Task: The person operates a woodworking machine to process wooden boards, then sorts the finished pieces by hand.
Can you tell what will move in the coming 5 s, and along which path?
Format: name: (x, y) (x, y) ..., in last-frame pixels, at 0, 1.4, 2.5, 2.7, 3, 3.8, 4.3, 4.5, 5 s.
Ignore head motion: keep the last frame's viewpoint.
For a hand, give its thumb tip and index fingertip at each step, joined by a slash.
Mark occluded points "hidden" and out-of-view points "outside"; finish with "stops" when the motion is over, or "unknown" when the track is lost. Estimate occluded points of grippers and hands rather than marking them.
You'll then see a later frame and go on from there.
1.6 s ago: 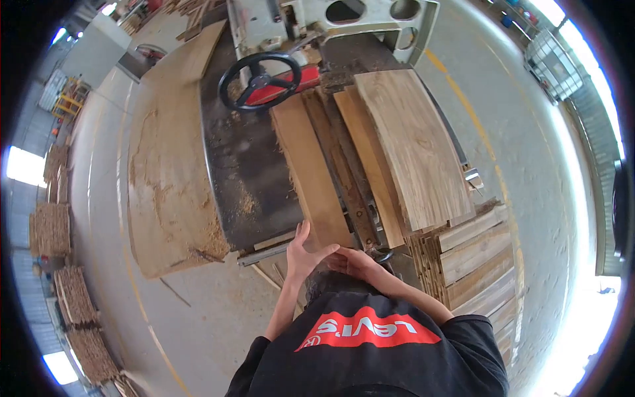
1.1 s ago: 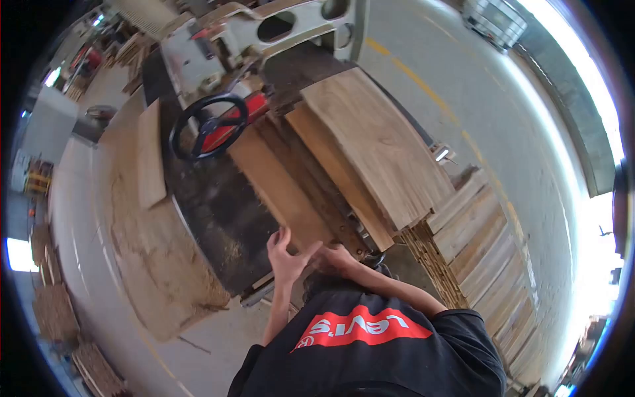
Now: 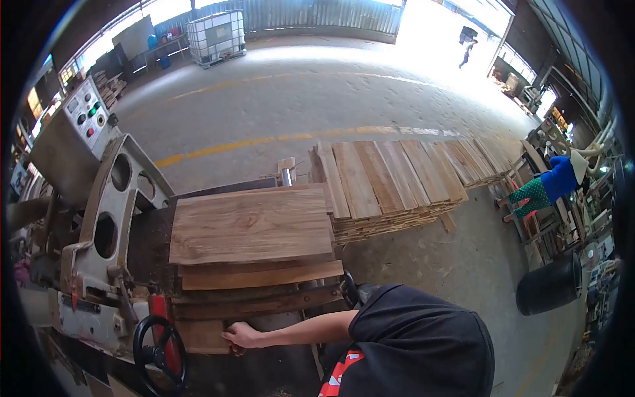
pale wide wooden board: hidden outside (315, 381) (307, 373) (292, 363) (256, 353) (246, 345) (246, 343) (234, 346)

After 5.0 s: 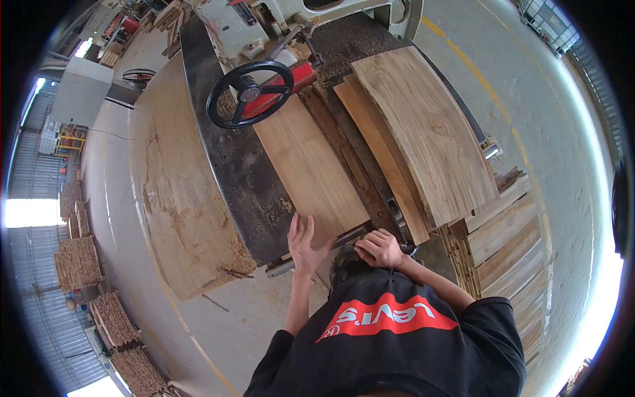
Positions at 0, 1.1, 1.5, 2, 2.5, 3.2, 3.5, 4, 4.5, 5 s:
pale wide wooden board: (304, 159) (290, 142) (283, 127) (278, 124) hidden hidden hidden hidden hidden hidden
long narrow orange-brown wood strip: (383, 159) (383, 159) (383, 159) (383, 159) (379, 151) (385, 174) (373, 174) (354, 170) (357, 160) (357, 158)
narrow pale wood strip: hidden hidden (186, 147) (186, 147) (186, 147) (186, 147) (186, 147) (186, 147) (181, 140) (197, 153)
left hand: (332, 239)/(312, 216) (305, 183)/(282, 164) (292, 157)/(273, 145) (343, 200)/(332, 186) (335, 194)/(326, 188) (337, 195)/(329, 189) (336, 195)/(327, 189) (319, 196)/(311, 192) (186, 180)/(173, 178) (215, 186)/(209, 188)
right hand: (357, 249)/(359, 245) (357, 248)/(360, 246) (355, 251)/(361, 250) (403, 211)/(419, 192) (406, 228)/(400, 206) (412, 236)/(415, 213) (393, 238)/(403, 223) (384, 224)/(392, 212) (387, 221)/(392, 211) (388, 220)/(393, 212)

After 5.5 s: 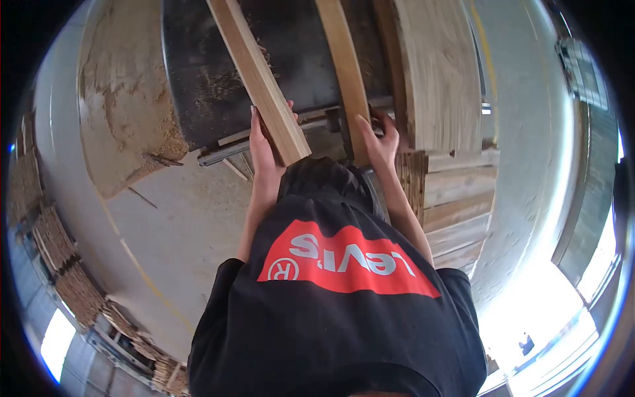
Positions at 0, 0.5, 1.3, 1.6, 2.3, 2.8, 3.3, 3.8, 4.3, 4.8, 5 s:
long narrow orange-brown wood strip: (346, 69) (353, 52) (360, 86) stops
narrow pale wood strip: (256, 74) (296, 73) (311, 67) (327, 71) (313, 33) outside (326, 4) hidden hidden hidden hidden
left hand: (252, 109)/(277, 98) (299, 112)/(300, 105) (324, 99)/(301, 91) (328, 89)/(315, 95) (316, 55)/(292, 54) (290, 3)/(277, 5) (316, 181)/(311, 178) (312, 227)/(309, 235) (293, 198)/(283, 187) (281, 160)/(278, 158) (277, 168)/(274, 163)
right hand: (358, 119)/(370, 112) (353, 121)/(365, 117) (399, 129)/(375, 132) (419, 192)/(402, 187) (391, 224)/(386, 224) (385, 227)/(382, 229) (391, 203)/(387, 209) (397, 197)/(391, 202) (358, 220)/(362, 219) (379, 193)/(382, 194) (363, 203)/(368, 204)

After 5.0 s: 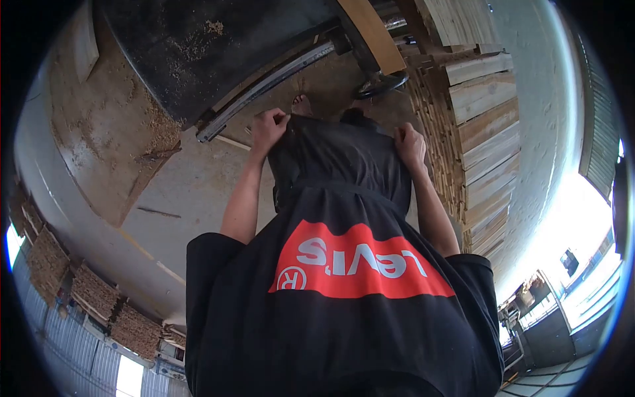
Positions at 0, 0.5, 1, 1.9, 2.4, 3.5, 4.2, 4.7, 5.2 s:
long narrow orange-brown wood strip: (371, 28) (371, 28) (371, 28) (371, 28) (371, 28) (371, 28) (371, 28) (371, 28) outside
pale medium-width wooden plank: (84, 42) (84, 42) (84, 42) (84, 42) (84, 42) (112, 129) (179, 146) (239, 86) (242, 40)
left hand: (289, 117)/(283, 115) (294, 135)/(287, 132) (259, 107)/(249, 101) (140, 106)/(138, 107) (98, 70)/(77, 86) (179, 174)/(193, 123) (254, 184)/(263, 159) (270, 176)/(301, 140) (280, 131)/(275, 115)
right hand: (397, 128)/(402, 129) (367, 149)/(364, 137) (397, 130)/(397, 122) (318, 171)/(297, 163) (295, 110)/(280, 124) (310, 123)/(300, 110) (320, 147)/(307, 127) (317, 115)/(310, 89) (363, 48)/(384, 7)

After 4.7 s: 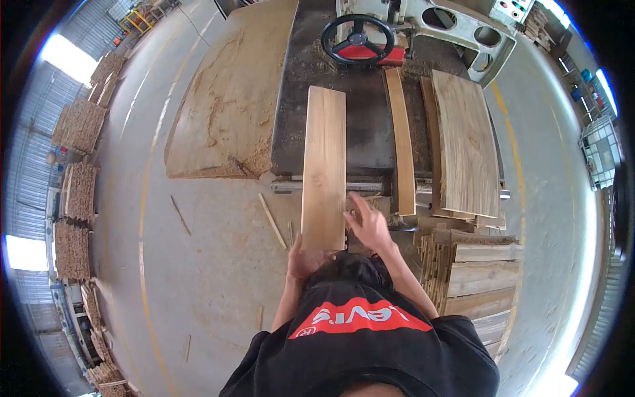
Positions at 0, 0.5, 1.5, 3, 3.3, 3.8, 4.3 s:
long narrow orange-brown wood strip: (402, 139) (401, 129) (370, 128) (387, 133) (380, 127) (387, 152) (398, 139)
pale medium-width wooden plank: (324, 167) (339, 149) (345, 139) (364, 86) (358, 80) hidden hidden
left hand: (298, 231)/(329, 227) (322, 212)/(324, 207) (356, 225)/(343, 172) (357, 109)/(349, 83) (353, 102)/(338, 78) (356, 118)/(345, 97) (349, 117)/(339, 100)
right hand: (348, 214)/(354, 199) (396, 193)/(419, 171) (363, 184)/(371, 166) (369, 174)/(374, 161) (370, 173)/(377, 155) (387, 217)/(403, 194) (400, 207)/(413, 183)

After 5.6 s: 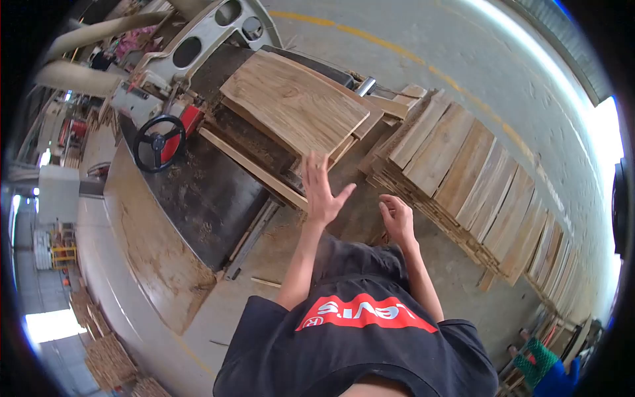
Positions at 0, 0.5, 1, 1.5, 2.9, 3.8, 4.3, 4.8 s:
large wide wood-grain slab: (295, 104) (295, 104) (292, 99) (285, 112) (239, 214) (216, 184) (195, 165) (181, 161)
left hand: (351, 184)/(323, 156) (309, 150)/(287, 153) (295, 139)/(282, 142) (274, 152)/(259, 147) (282, 272)/(232, 262) (248, 233)/(208, 220) (218, 206)/(186, 196) (156, 203)/(144, 213)
right hand: (381, 204)/(382, 195) (368, 121)/(372, 107) (352, 119)/(359, 105) (333, 119)/(337, 122) (294, 230)/(298, 232) (268, 199)/(270, 214) (239, 175)/(242, 187) (213, 166)/(217, 176)

